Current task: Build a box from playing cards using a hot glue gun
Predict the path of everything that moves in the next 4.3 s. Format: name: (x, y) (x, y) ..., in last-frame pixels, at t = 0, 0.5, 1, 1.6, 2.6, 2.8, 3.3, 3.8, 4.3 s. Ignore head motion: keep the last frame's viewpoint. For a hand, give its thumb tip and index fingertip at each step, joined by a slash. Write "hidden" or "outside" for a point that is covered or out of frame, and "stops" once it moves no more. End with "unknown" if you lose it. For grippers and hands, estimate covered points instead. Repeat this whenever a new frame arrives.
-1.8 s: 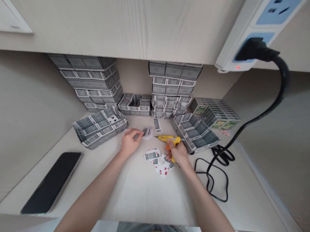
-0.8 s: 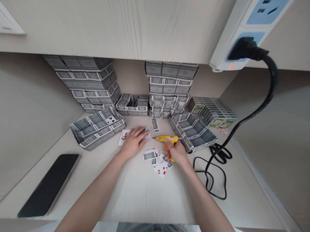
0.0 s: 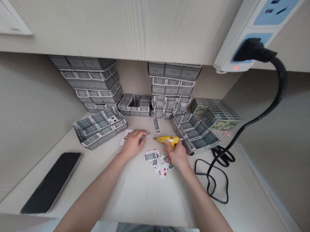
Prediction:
left hand: (145, 138)/(147, 136) (145, 137)/(145, 128) (146, 138)/(145, 132) (144, 136)/(145, 133) (143, 135)/(145, 134) (142, 134)/(144, 132) (141, 133)/(142, 128) (143, 135)/(145, 133) (143, 135)/(144, 134)

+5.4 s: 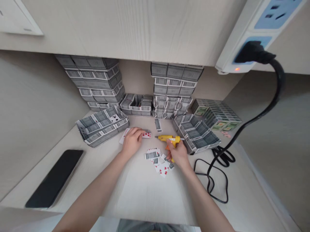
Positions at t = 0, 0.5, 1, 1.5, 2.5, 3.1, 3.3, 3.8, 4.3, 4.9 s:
yellow hot glue gun: (170, 139) (177, 136) (177, 135) (177, 135) (178, 135) (178, 135) (177, 135) (175, 136) (174, 138) (177, 137)
left hand: (142, 134)/(146, 133) (149, 142)/(154, 139) (156, 145)/(157, 141) (155, 143)/(158, 141) (157, 144)/(158, 142) (158, 145)/(158, 139) (156, 143)/(158, 141) (148, 137)/(146, 138) (144, 133)/(146, 130) (144, 133)/(145, 132)
right hand: (167, 140)/(171, 143) (174, 138)/(176, 140) (175, 137)/(176, 139) (174, 137)/(176, 139) (175, 138)/(176, 140) (175, 138)/(175, 140) (175, 137)/(175, 140) (172, 138)/(172, 142) (167, 141)/(168, 147) (171, 141)/(169, 139)

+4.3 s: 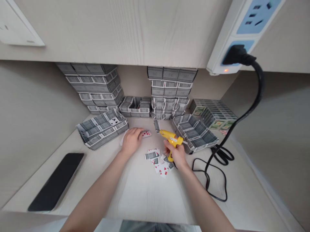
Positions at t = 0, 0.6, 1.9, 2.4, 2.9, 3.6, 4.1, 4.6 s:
yellow hot glue gun: (172, 138) (175, 137) (175, 140) (176, 140) (178, 139) (173, 143) stops
red diamonds playing card: (146, 134) (148, 134) (153, 145) (161, 144) (153, 137) stops
left hand: (143, 135)/(145, 131) (142, 135)/(144, 134) (151, 141)/(150, 139) (157, 142)/(156, 138) (152, 136)/(151, 138) (149, 136)/(150, 139) stops
right hand: (165, 141)/(167, 147) (169, 141)/(167, 139) (164, 146)/(166, 142) (166, 144)/(170, 142) (171, 141)/(170, 139) (166, 146)/(169, 152) stops

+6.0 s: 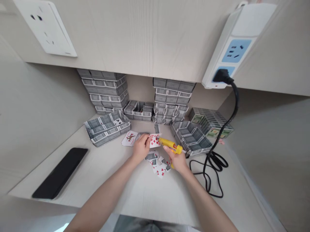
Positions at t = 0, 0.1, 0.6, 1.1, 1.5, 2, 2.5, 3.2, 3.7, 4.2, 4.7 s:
yellow hot glue gun: (171, 146) (172, 145) (172, 146) (173, 145) (170, 144) (169, 139) (166, 139) stops
red diamonds playing card: (155, 140) (154, 140) (154, 140) (153, 139) (147, 133) (147, 133) (147, 133) (150, 136) (154, 140) (157, 142) (159, 146)
small gray-backed card strip: (151, 156) (151, 156) (151, 156) (151, 156) (151, 156) (151, 156) (151, 156) (151, 156) (165, 143) stops
left hand: (151, 138)/(151, 140) (151, 138)/(151, 140) (150, 138)/(151, 140) (149, 137)/(150, 139) (142, 132)/(143, 134) (143, 132)/(143, 134) (143, 132)/(143, 134) (146, 134)/(146, 137) (151, 138)/(151, 140) (153, 139)/(152, 142) (155, 144)/(158, 143)
right hand: (165, 147)/(164, 148) (165, 147)/(164, 148) (166, 147)/(165, 149) (167, 146)/(167, 152) (167, 149)/(170, 144) (173, 148)/(170, 136) (164, 153)/(160, 146) (155, 159)/(155, 158) (167, 143)/(168, 148) stops

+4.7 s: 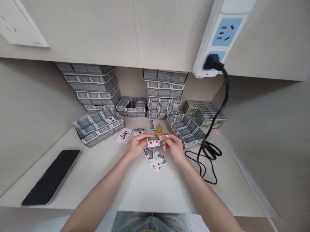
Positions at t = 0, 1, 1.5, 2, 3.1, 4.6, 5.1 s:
red diamonds playing card: (154, 142) (153, 150) (154, 153) (155, 151) (152, 147) (155, 148) (158, 148)
small gray-backed card strip: (159, 138) (159, 143) (159, 145) (160, 142) (153, 135) (157, 137) (158, 135)
left hand: (150, 140)/(153, 138) (155, 145)/(154, 146) (157, 147)/(153, 150) (158, 145)/(153, 150) (153, 139)/(147, 146) (156, 142)/(154, 149) (156, 141)/(156, 149)
right hand: (164, 137)/(165, 141) (160, 142)/(161, 146) (160, 143)/(162, 148) (160, 141)/(161, 145) (160, 140)/(159, 152) (156, 145)/(161, 156) (160, 143)/(164, 151)

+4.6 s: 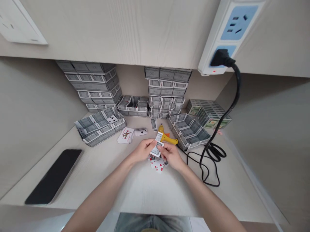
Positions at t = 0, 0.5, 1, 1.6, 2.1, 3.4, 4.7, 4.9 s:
red diamonds playing card: (157, 149) (160, 149) (172, 128) hidden hidden hidden hidden hidden
black-suit playing card: (141, 132) (141, 132) (141, 132) (142, 132) (142, 131) (143, 130) (149, 136) (149, 136)
small gray-backed card strip: (159, 137) (161, 136) (168, 123) hidden hidden hidden hidden hidden
left hand: (158, 143)/(156, 149) (159, 142)/(158, 150) (150, 135)/(150, 141) (138, 132)/(139, 131) (140, 132)/(143, 128) (141, 129)/(141, 130) (145, 133)/(146, 131) (145, 134)/(147, 132)
right hand: (158, 146)/(163, 157) (163, 144)/(166, 153) (176, 137)/(174, 128) (168, 144)/(165, 133) (166, 145)/(165, 135) (164, 140)/(164, 137) (162, 142)/(161, 143) (162, 143)/(161, 145)

